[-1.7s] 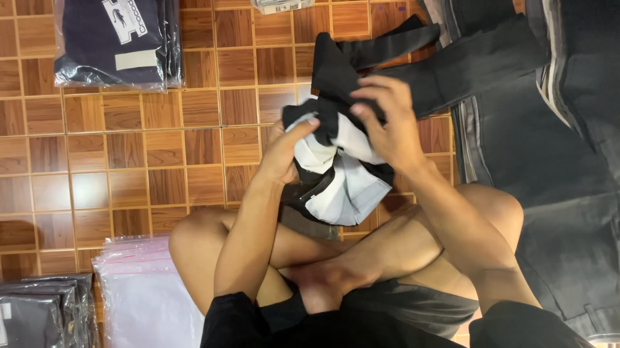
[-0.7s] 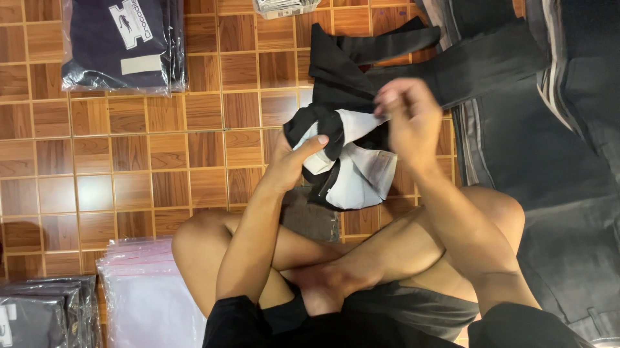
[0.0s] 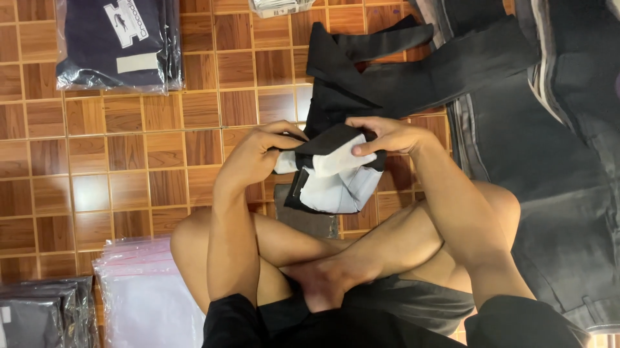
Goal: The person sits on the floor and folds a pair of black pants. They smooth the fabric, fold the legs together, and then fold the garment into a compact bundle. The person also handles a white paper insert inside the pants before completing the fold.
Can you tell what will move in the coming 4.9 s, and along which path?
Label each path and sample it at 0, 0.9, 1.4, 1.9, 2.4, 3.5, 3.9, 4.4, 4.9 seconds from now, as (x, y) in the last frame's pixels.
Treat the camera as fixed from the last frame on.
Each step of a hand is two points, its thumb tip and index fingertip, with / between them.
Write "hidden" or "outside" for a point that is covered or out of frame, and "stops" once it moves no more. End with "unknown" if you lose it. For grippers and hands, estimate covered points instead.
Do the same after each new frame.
black pants: (344, 104) (332, 88) (308, 108) (317, 106) (302, 106) (262, 127) (258, 130) (256, 133) (254, 127)
left hand: (282, 149)/(308, 151) (335, 144)/(323, 127) (202, 138)/(177, 114) (408, 100)/(422, 92) (352, 133)/(365, 106) (335, 135)/(338, 154) (330, 130)/(337, 144) (315, 140)/(330, 138) (321, 121)/(324, 125)
right hand: (355, 155)/(341, 132) (328, 125)/(337, 103) (375, 122)/(366, 117) (449, 96)/(448, 107) (452, 73)/(454, 77) (408, 113)/(395, 126) (399, 120)/(385, 126) (397, 113)/(389, 132) (404, 113)/(393, 129)

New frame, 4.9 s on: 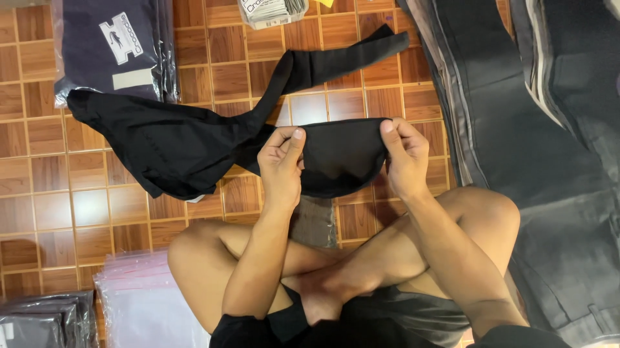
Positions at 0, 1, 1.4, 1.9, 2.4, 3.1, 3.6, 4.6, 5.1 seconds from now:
left hand: (302, 131)/(305, 134) (295, 132)/(304, 148) (306, 133)/(309, 150) (295, 132)/(299, 128) (314, 133)/(321, 143) (324, 140)/(331, 158) (309, 128)/(312, 131) (325, 144)/(316, 132) (296, 147)/(322, 122)
right hand: (387, 120)/(377, 136) (383, 119)/(362, 122) (378, 123)/(359, 127) (388, 117)/(368, 123) (348, 139)/(340, 132) (332, 155)/(330, 133) (354, 123)/(344, 119) (342, 144)/(341, 142) (363, 115)/(362, 137)

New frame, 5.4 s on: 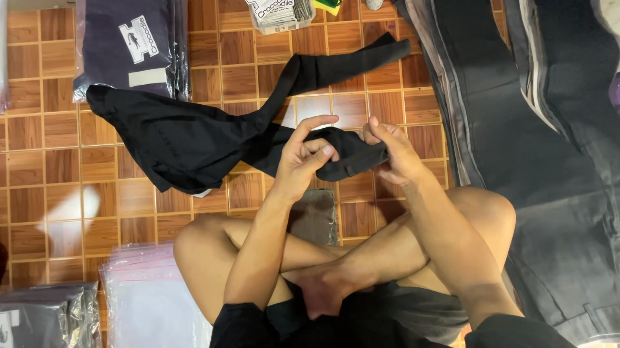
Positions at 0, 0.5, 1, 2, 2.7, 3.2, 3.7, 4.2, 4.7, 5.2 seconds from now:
left hand: (333, 147)/(332, 116) (303, 137)/(302, 121) (302, 137)/(278, 124) (342, 158)/(338, 168) (316, 124)/(324, 144) (290, 133)/(279, 107) (288, 131)/(280, 108) (348, 160)/(347, 160) (334, 150)/(338, 157) (329, 146)/(329, 166)
right hand: (374, 112)/(384, 145) (378, 120)/(364, 107) (360, 128)/(356, 120) (354, 154)/(348, 162) (375, 143)/(351, 143) (372, 132)/(356, 102) (376, 126)/(357, 102) (347, 151)/(349, 157) (361, 156)/(355, 164) (355, 155)/(352, 154)

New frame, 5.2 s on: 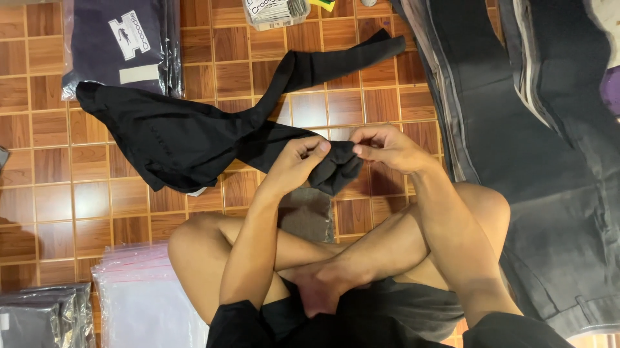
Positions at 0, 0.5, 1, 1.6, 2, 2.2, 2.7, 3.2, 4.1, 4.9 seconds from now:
black pants: (237, 133) (238, 130) (238, 130) (240, 129) (238, 129) (241, 130) (241, 131) (240, 127) (251, 122) (233, 138)
left hand: (328, 140)/(327, 160) (344, 161)/(340, 166) (297, 118)/(297, 116) (297, 117)/(310, 124) (303, 136)/(313, 125) (332, 143)/(342, 127) (352, 143)/(347, 128) (358, 168)/(355, 144) (378, 75)/(373, 60) (298, 123)/(299, 148)
right hand: (353, 150)/(350, 149) (351, 148)/(347, 155) (359, 142)/(342, 139) (357, 122)/(340, 123) (345, 138)/(355, 140) (371, 121)/(377, 130) (393, 101)/(386, 97) (387, 118)/(391, 128) (378, 65)/(387, 60) (362, 109)/(351, 117)

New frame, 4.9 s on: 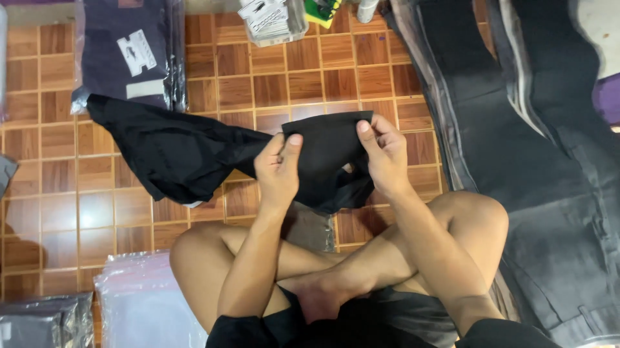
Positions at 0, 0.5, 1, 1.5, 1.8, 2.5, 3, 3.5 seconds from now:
left hand: (299, 134)/(301, 159) (289, 131)/(298, 154) (320, 143)/(308, 128) (339, 157)/(337, 150) (333, 153)/(331, 149) (329, 149)/(329, 147) stops
right hand: (359, 120)/(350, 129) (355, 131)/(351, 138) (370, 124)/(363, 133) (335, 145)/(340, 139) (360, 124)/(357, 125) (340, 153)/(341, 144) (335, 153)/(335, 141) (347, 136)/(344, 127)

